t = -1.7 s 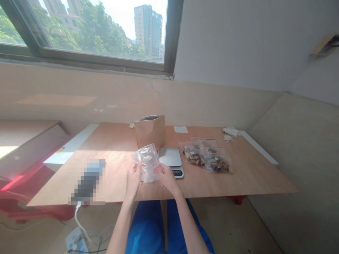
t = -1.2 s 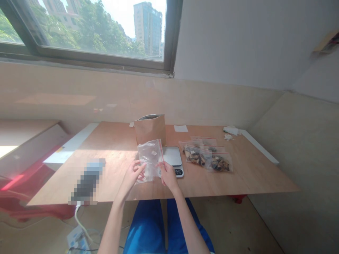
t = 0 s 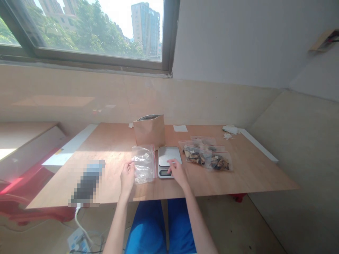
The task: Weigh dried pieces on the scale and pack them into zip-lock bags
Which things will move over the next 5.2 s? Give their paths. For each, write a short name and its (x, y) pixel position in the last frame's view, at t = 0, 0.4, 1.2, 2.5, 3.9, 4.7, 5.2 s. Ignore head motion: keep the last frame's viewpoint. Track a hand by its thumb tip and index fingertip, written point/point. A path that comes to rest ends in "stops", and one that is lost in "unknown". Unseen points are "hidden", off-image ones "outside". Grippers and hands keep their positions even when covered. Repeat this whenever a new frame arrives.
empty clear zip-lock bag: (144, 164) (144, 166) (142, 170) (137, 172) stops
zip-lock bag of dried pieces: (194, 155) (194, 155) (202, 163) (162, 166) (161, 166) (160, 165) (153, 167)
left hand: (136, 162)/(136, 162) (134, 166)/(131, 162) (154, 165)/(150, 157) (165, 163)/(170, 160) (158, 163)/(154, 173) (147, 161)/(161, 159) (142, 162)/(148, 156)
right hand: (172, 161)/(168, 163) (204, 151)/(201, 149) (205, 158)/(203, 160) (163, 159)/(162, 162) (164, 161)/(165, 163) (171, 155)/(169, 157) (153, 165)/(157, 158)

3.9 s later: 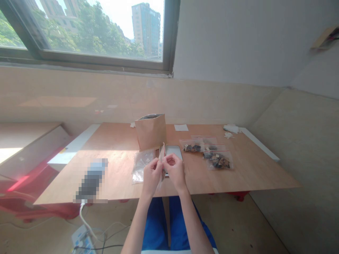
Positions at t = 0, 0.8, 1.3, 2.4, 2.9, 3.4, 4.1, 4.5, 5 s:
zip-lock bag of dried pieces: (162, 164) (161, 163) (155, 165) (152, 163) hidden hidden (151, 163) (151, 163) (149, 166)
handful of dried pieces: hidden hidden hidden (157, 157) (165, 134) (151, 110) hidden hidden hidden
left hand: (159, 161)/(155, 171) (149, 159)/(162, 158) (144, 160)/(149, 155) (143, 159)/(149, 159) unknown
right hand: (165, 159)/(166, 161) (172, 153)/(170, 155) (154, 163)/(158, 156) (153, 162)/(152, 158) (161, 134)/(163, 129) (149, 112)/(147, 107) (149, 120)/(144, 120) (155, 125)/(149, 126) (153, 162)/(149, 166)

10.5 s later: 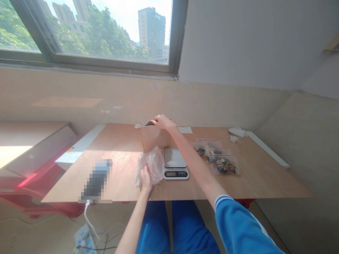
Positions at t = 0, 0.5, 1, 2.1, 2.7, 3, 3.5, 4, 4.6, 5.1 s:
zip-lock bag of dried pieces: (200, 150) (200, 150) (200, 150) (200, 150) (199, 149) (208, 145) (178, 165) (178, 174) (187, 170) (166, 169)
left hand: (145, 165)/(149, 164) (144, 165)/(148, 163) (149, 162)/(151, 163) (140, 157)/(132, 152) (156, 167)/(155, 159) (162, 161)/(163, 158) (165, 160)/(166, 167) (169, 165)/(168, 171) (154, 166)/(157, 174) (153, 166)/(160, 162)
right hand: (152, 121)/(156, 127) (150, 122)/(155, 125) (159, 148)/(159, 149) (193, 149)/(189, 147) (198, 143)/(195, 144) (199, 143)/(197, 144) (167, 162)/(164, 167) (168, 165)/(167, 171) (185, 158)/(185, 163) (176, 162)/(174, 158)

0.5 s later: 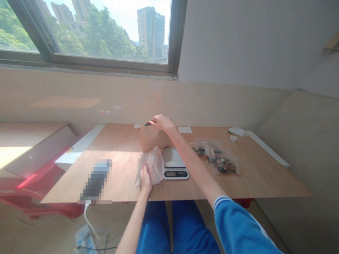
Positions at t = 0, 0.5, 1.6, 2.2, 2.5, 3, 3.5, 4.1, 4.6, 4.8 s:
zip-lock bag of dried pieces: (152, 165) (153, 168) (152, 166) (151, 167) (147, 171) stops
zip-lock bag of dried pieces: (199, 150) (199, 150) (199, 150) (198, 149) (207, 145) (177, 165) (177, 175) (186, 171) (165, 169) (165, 171)
left hand: (144, 165)/(147, 163) (148, 162)/(151, 163) (140, 157)/(132, 152) (156, 167)/(154, 159) (161, 161)/(162, 158) (164, 160)/(165, 167) (168, 165)/(168, 171) (154, 166)/(157, 174) (153, 166)/(160, 162) (151, 165)/(159, 161)
right hand: (149, 122)/(154, 125) (159, 148)/(159, 149) (192, 149)/(189, 147) (198, 142)/(195, 144) (199, 143)/(197, 144) (166, 162)/(164, 167) (167, 165)/(167, 171) (185, 157)/(185, 163) (176, 162)/(174, 158) (167, 165)/(162, 161)

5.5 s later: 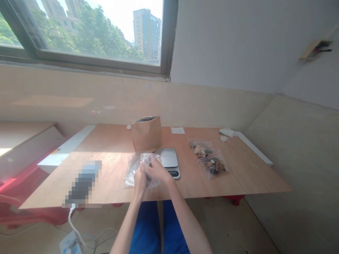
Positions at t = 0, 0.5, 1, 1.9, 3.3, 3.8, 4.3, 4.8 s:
zip-lock bag of dried pieces: (149, 169) (146, 165) (143, 161) (143, 164) (145, 166) (146, 166) (145, 167) (146, 169)
handful of dried pieces: hidden hidden (155, 148) (149, 109) hidden hidden hidden hidden
left hand: (143, 161)/(150, 168) (139, 158)/(146, 163) (136, 158)/(142, 163) (137, 160)/(142, 167) (137, 161)/(142, 161) (136, 160)/(143, 164) (136, 160)/(142, 163) (138, 160)/(145, 164)
right hand: (143, 162)/(143, 162) (148, 157)/(145, 154) (153, 146)/(153, 147) (147, 111)/(147, 110) (141, 168)/(146, 170) (145, 167)/(146, 165) (145, 175)/(149, 175) (146, 180)/(148, 181)

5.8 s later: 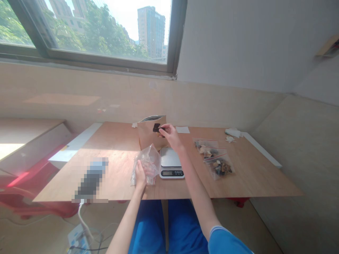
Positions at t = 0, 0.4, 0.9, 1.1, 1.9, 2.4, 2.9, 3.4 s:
zip-lock bag of dried pieces: (148, 162) (150, 163) (150, 163) (149, 163) (160, 165) (152, 164) (145, 167) (141, 169)
dark dried pieces: (157, 128) (148, 116) hidden hidden hidden hidden hidden hidden
left hand: (140, 160)/(149, 164) (140, 160)/(147, 163) (140, 160)/(147, 163) (140, 160)/(147, 163) (150, 155)/(154, 153) (145, 150)/(144, 155) (139, 150)/(136, 152) (150, 163)/(146, 157)
right hand: (159, 129)/(162, 128) (150, 115)/(149, 114) (148, 118)/(145, 121) (148, 122)/(143, 120) (165, 149)/(163, 152) (160, 170)/(158, 170) (188, 165)/(186, 163) (210, 173)/(211, 170)

